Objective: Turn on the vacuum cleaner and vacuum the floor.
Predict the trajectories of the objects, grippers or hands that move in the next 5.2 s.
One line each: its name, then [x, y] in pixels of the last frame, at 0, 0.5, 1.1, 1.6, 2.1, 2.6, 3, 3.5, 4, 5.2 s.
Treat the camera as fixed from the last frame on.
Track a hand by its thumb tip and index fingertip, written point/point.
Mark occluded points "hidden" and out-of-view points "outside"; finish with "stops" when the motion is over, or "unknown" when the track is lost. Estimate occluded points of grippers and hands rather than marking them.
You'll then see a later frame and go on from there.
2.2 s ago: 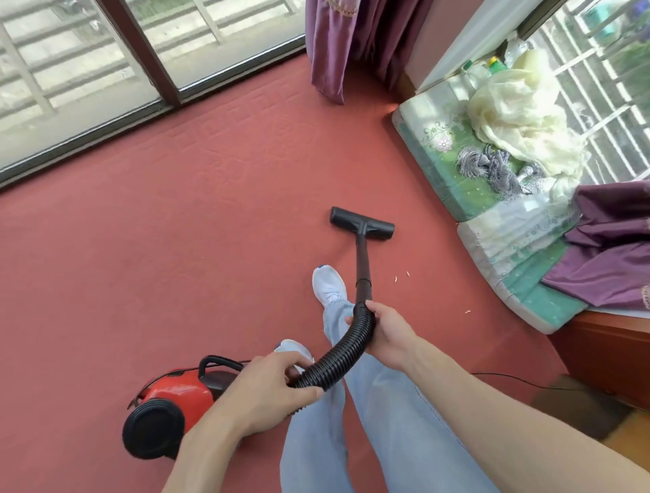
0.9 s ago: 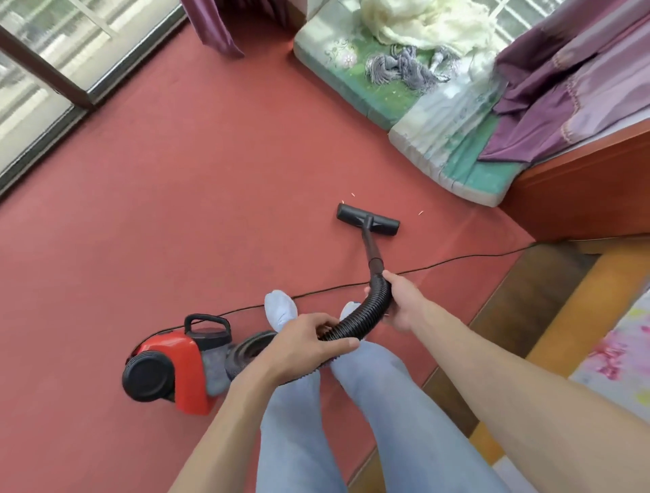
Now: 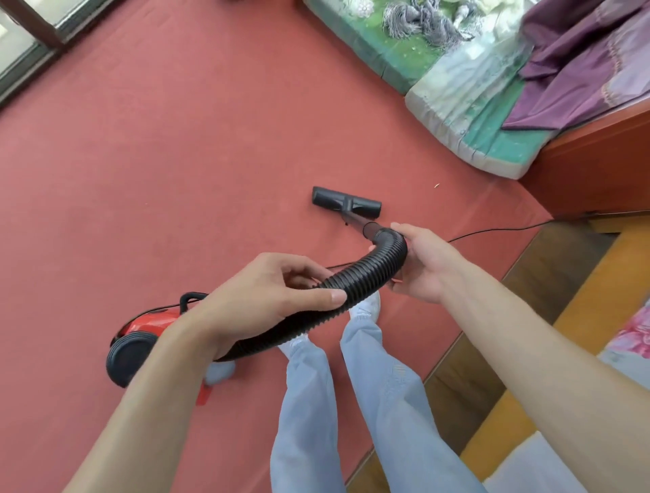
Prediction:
black vacuum hose with wand and nozzle: [390, 246] [406, 234] [457, 225] [483, 219] [503, 212] [476, 213] [448, 232] [314, 163] hidden hidden
red and black vacuum cleaner body: [147, 341] [147, 341] [147, 341] [147, 341] [147, 341] [147, 341] [147, 341] [147, 341] [136, 399] [129, 477]
left hand: [346, 299]/[342, 292] [379, 294]/[371, 289] [428, 250]/[418, 253] [446, 232]/[440, 239] [477, 222]/[462, 229] [454, 240]/[442, 242] [414, 257]/[406, 269] [220, 309]/[154, 310] unknown
right hand: [384, 228]/[377, 239] [404, 218]/[392, 223] [453, 215]/[443, 217] [474, 218]/[468, 218] [489, 209]/[470, 216] [468, 208]/[458, 213] [442, 227]/[429, 234] [305, 133]/[297, 147] unknown

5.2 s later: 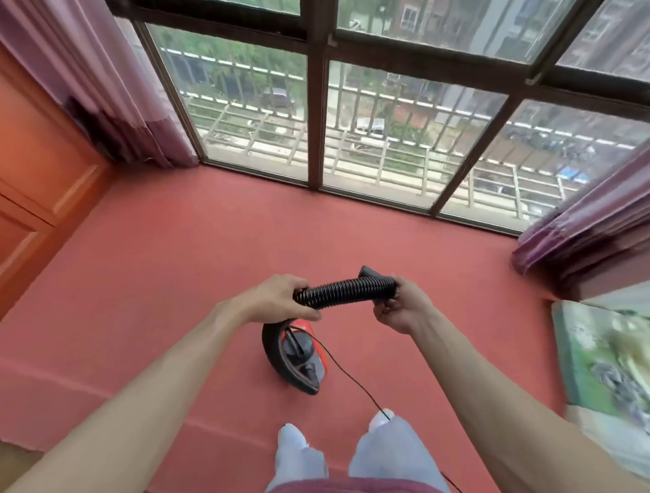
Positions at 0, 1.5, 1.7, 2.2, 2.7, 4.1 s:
black vacuum hose with wand and nozzle: [374, 288] [365, 328] [317, 409] outside [199, 453] [156, 407]
left hand: [321, 316]/[306, 308] [259, 287]/[274, 279] [212, 328]/[234, 329] [179, 415]/[188, 404] [167, 404]/[170, 386] [139, 372]/[159, 388]
right hand: [386, 277]/[388, 288] [380, 302]/[372, 303] [325, 379]/[311, 366] outside [209, 459]/[207, 448] [168, 407]/[171, 427]

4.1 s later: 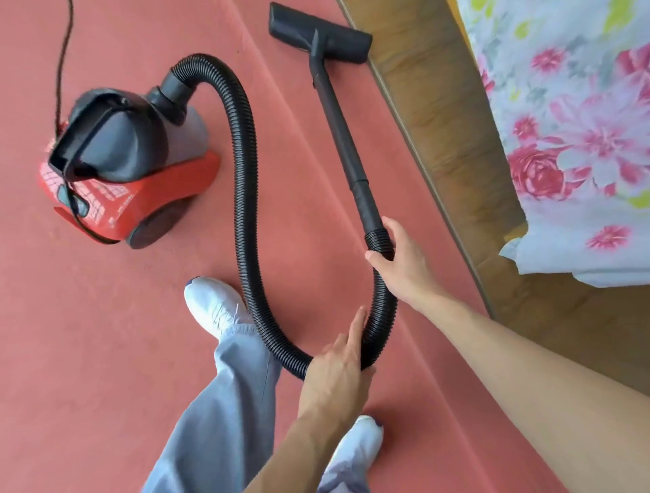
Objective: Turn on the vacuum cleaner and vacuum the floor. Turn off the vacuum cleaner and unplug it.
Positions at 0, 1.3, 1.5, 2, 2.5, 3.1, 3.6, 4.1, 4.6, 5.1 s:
black vacuum hose with wand and nozzle: [383, 274] [359, 294] stops

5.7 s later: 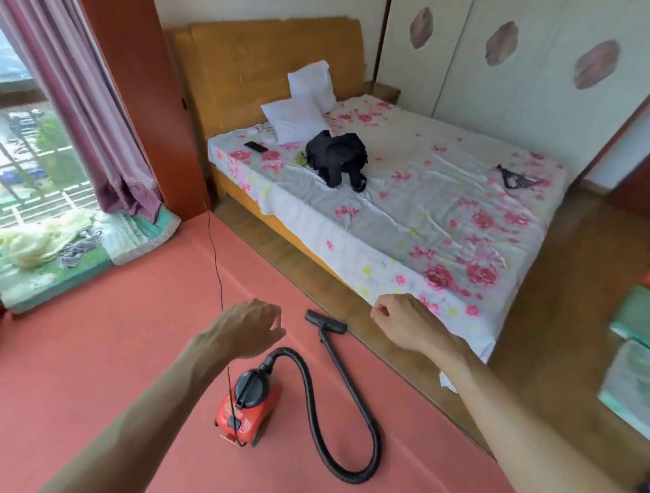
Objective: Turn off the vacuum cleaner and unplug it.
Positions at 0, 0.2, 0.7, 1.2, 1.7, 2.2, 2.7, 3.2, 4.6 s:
left hand: [286, 323]/[276, 325] [366, 345]/[351, 347] [426, 307]/[411, 309] [438, 250]/[427, 255] [414, 205]/[403, 213] [334, 174]/[327, 183] [271, 140]/[265, 147] [231, 118]/[228, 125] [181, 79]/[179, 84]
right hand: [380, 309]/[378, 320] [473, 334]/[474, 346] [510, 292]/[521, 302] [479, 231]/[488, 238] [436, 175]/[433, 184] [355, 149]/[357, 156] [294, 126]/[298, 130] [256, 104]/[260, 107] [196, 75]/[201, 77]

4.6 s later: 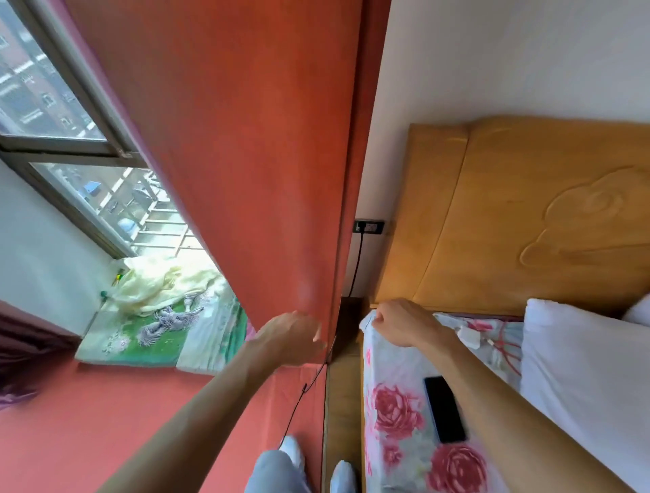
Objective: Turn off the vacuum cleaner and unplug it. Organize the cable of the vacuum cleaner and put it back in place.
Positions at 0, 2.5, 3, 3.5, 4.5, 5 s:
black power cord with plug: [310, 384] [362, 232] [360, 270] [358, 316] outside outside
left hand: [321, 338]/[312, 338] [363, 270]/[361, 283] unknown
right hand: [383, 316]/[393, 327] [360, 233]/[360, 239] unknown

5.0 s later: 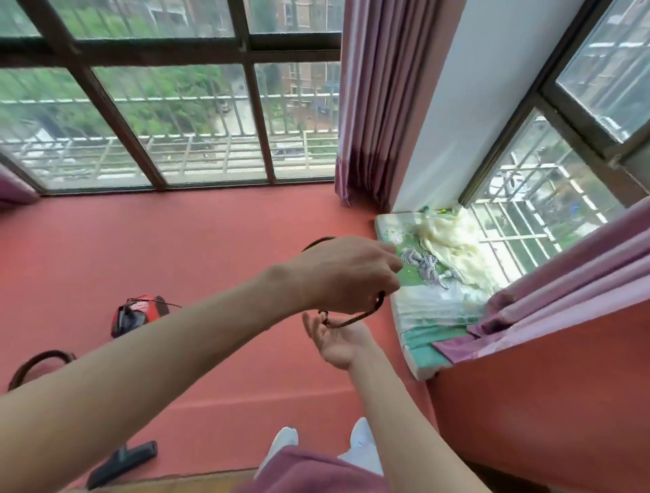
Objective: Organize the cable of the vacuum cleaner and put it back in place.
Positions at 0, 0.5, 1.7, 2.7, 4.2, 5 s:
black power cord with plug: [361, 316] [330, 207] [269, 180] [203, 258] [4, 387] [39, 247]
left hand: [368, 289]/[368, 297] [324, 184]/[317, 184] [244, 178]/[254, 167] [169, 283]/[161, 280] outside [50, 271]/[50, 278]
right hand: [319, 317]/[310, 308] [342, 203]/[326, 190] [297, 137]/[292, 152] [244, 232]/[236, 223] [23, 318]/[26, 324] outside/[6, 210]

